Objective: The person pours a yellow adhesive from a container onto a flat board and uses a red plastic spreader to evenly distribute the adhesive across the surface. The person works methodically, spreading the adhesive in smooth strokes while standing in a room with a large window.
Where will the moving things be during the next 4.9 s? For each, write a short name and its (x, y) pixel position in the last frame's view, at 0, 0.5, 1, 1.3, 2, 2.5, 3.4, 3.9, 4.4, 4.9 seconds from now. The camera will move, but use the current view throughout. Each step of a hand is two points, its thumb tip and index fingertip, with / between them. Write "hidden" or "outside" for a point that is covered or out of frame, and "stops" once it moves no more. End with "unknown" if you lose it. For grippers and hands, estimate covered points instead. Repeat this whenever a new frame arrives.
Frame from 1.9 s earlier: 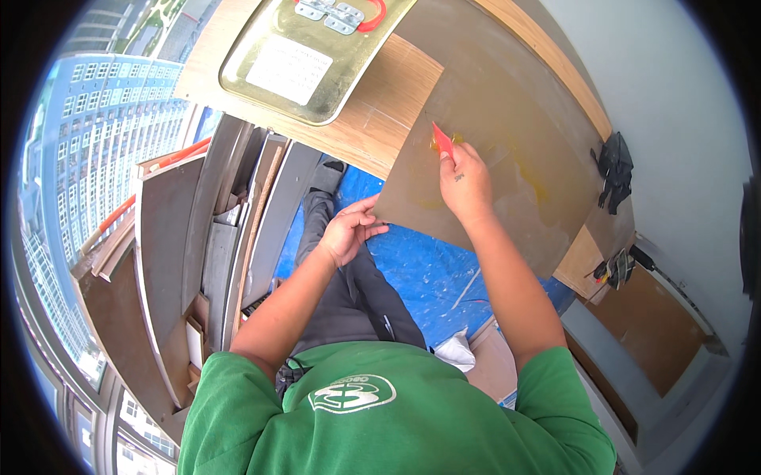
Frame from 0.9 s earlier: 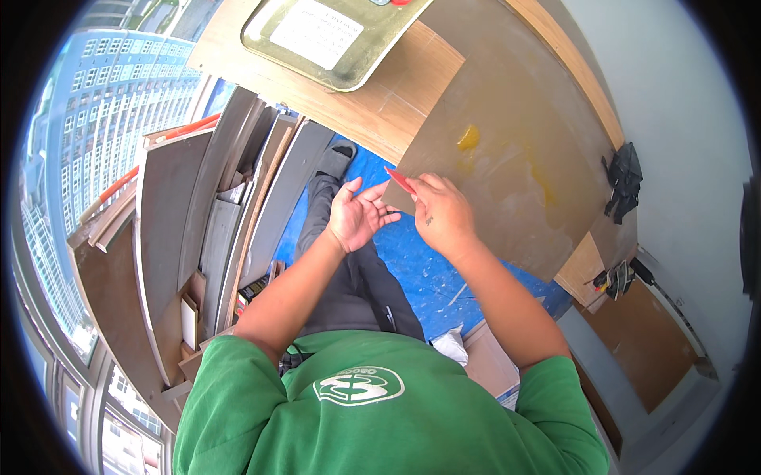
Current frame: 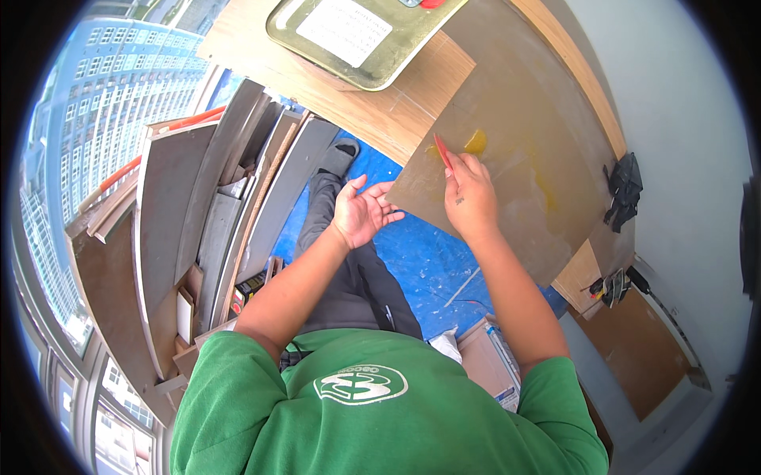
red plastic spreader: (444, 153) (396, 204) (445, 191) (424, 215) (382, 209) (450, 216) (416, 231) (501, 190) (512, 106) (463, 187)
left hand: (363, 176)/(398, 183) (357, 174)/(388, 185) (357, 163)/(388, 178) (364, 150)/(391, 169) (368, 140)/(382, 157) (367, 149)/(383, 162) (365, 152)/(378, 160) (361, 191)/(369, 180) (359, 207)/(363, 189) (359, 209)/(364, 188)
right hand: (452, 172)/(449, 155) (414, 223)/(405, 203) (445, 217)/(448, 190) (435, 235)/(434, 210) (385, 235)/(389, 209) (446, 237)/(447, 211) (420, 248)/(415, 227) (498, 208)/(500, 191) (521, 123)/(512, 114) (475, 209)/(462, 193)

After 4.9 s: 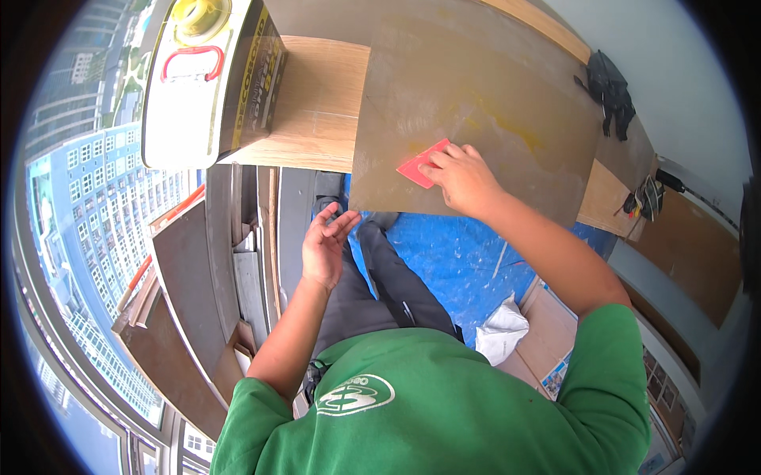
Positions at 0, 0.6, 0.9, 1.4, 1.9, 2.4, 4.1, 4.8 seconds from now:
red plastic spreader: (423, 165) (474, 101) (493, 80) (455, 102) (423, 190) (448, 229) (458, 192) (529, 168)
left hand: (331, 226)/(336, 204) (333, 226)/(336, 205) (334, 229)/(336, 206) (333, 229)/(336, 207) (333, 228)/(335, 205) (332, 226)/(333, 205) (387, 233)/(396, 215) (402, 238)/(406, 221)
right hand: (445, 181)/(425, 171) (494, 116)/(481, 100) (504, 91)/(495, 77) (478, 115)/(463, 105) (437, 209)/(428, 189) (469, 241)/(458, 223) (473, 209)/(462, 190) (542, 190)/(532, 168)

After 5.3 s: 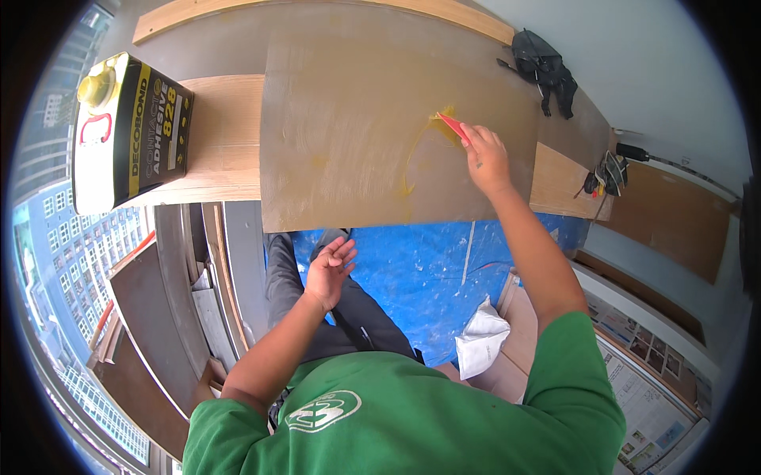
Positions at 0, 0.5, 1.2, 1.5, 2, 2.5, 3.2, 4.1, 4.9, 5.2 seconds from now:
red plastic spreader: (454, 126) (463, 93) (441, 97) (407, 141) (403, 228) (464, 130) (495, 93) (427, 207) (478, 169) (499, 130)
left hand: (338, 260)/(343, 239) (360, 250)/(359, 220) (354, 235)/(342, 212) (346, 256)/(335, 235) (336, 275)/(326, 257) (352, 277)/(341, 259) (373, 276)/(362, 255) (374, 279)/(363, 258) (381, 279)/(371, 258) (388, 274)/(379, 252)
right hand: (468, 145)/(463, 127) (476, 104)/(470, 96) (454, 104)/(442, 97) (426, 149)/(415, 144) (428, 231)/(412, 222) (473, 152)/(465, 135) (499, 102)/(492, 93) (449, 218)/(436, 207) (488, 180)/(482, 166) (503, 142)/(496, 132)

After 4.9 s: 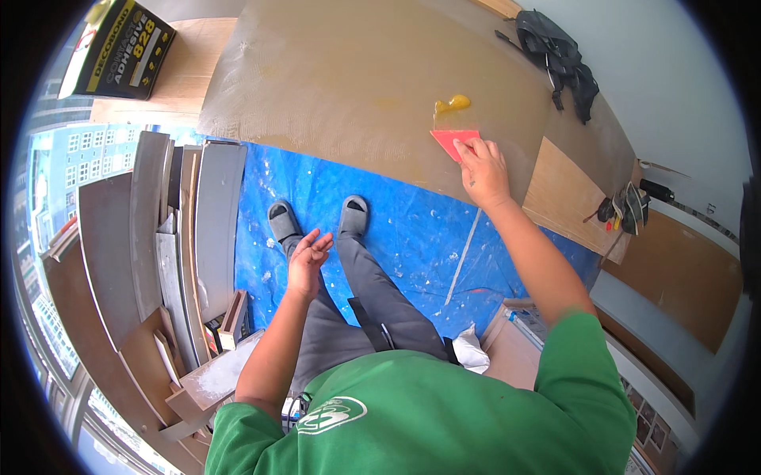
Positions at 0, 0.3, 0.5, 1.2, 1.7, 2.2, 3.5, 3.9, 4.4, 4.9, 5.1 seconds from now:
red plastic spreader: (455, 142) (488, 103) (444, 109) (460, 202) (484, 139) (511, 93) (437, 216) (507, 147) (493, 149) (525, 143) (501, 179)
left hand: (317, 252)/(319, 231) (325, 247)/(327, 225) (329, 248)/(330, 225) (322, 249)/(324, 227) (323, 252)/(325, 229) (386, 250)/(390, 224) (358, 237)/(359, 215) (342, 253)/(340, 232) (317, 274)/(315, 251) (339, 279)/(335, 255) (382, 289)/(378, 266)
right hand: (466, 159)/(459, 139) (491, 117)/(485, 107) (462, 121)/(450, 112) (482, 209)/(468, 198) (487, 158)/(485, 141) (518, 102)/(514, 93) (461, 226)/(447, 213) (519, 159)/(511, 144) (507, 164)/(502, 148) (520, 166)/(521, 153) (493, 197)/(498, 178)

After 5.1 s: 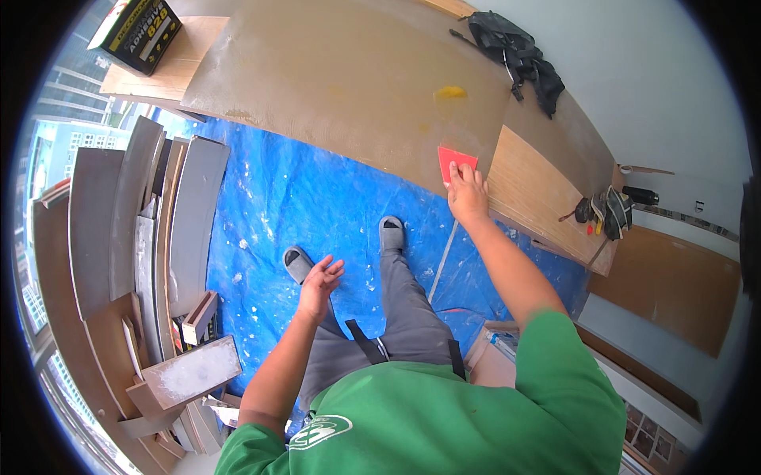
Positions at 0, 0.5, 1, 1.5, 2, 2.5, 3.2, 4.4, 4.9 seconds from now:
red plastic spreader: (457, 164) (489, 121) (466, 83) (435, 101) (406, 172) (466, 133) (482, 95) (446, 228) (496, 120)
left hand: (331, 273)/(332, 255) (439, 216)/(426, 201) (458, 220)/(434, 195) (457, 224)/(433, 195) (445, 253)/(424, 227) (435, 273)/(425, 249) unknown
right hand: (449, 183)/(453, 163) (496, 124)/(494, 123) (473, 88)/(464, 81) (447, 104)/(435, 98) (428, 180)/(417, 173) (476, 140)/(464, 128) (488, 101)/(485, 94) (466, 229)/(457, 222) (504, 134)/(498, 120)

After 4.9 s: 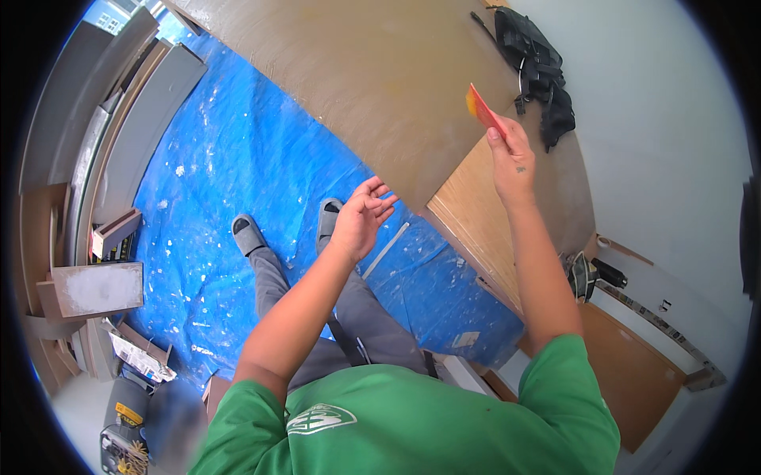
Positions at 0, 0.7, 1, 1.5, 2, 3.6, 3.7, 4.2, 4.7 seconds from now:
red plastic spreader: (485, 113) (499, 135) (500, 110) (471, 114) (440, 136) (497, 143) (494, 149) (523, 139) (480, 115)
large brown laminate sheet: (375, 44) (375, 44) (377, 48) (378, 59) (372, 65) (386, 55) (388, 54) (381, 45) (356, 53)
left hand: (373, 195)/(384, 177) (364, 169)/(396, 163) (395, 144)/(425, 144) (394, 138)/(429, 142) (399, 146)/(424, 149) (411, 147)/(444, 149) (411, 147)/(442, 149) (401, 147)/(427, 150) (358, 169)/(374, 174)
right hand: (489, 132)/(488, 115) (505, 146)/(502, 133) (509, 115)/(503, 106) (479, 122)/(473, 112) (453, 140)/(443, 133) (505, 167)/(503, 142) (502, 174)/(498, 148) (530, 151)/(522, 139) (489, 121)/(486, 118)

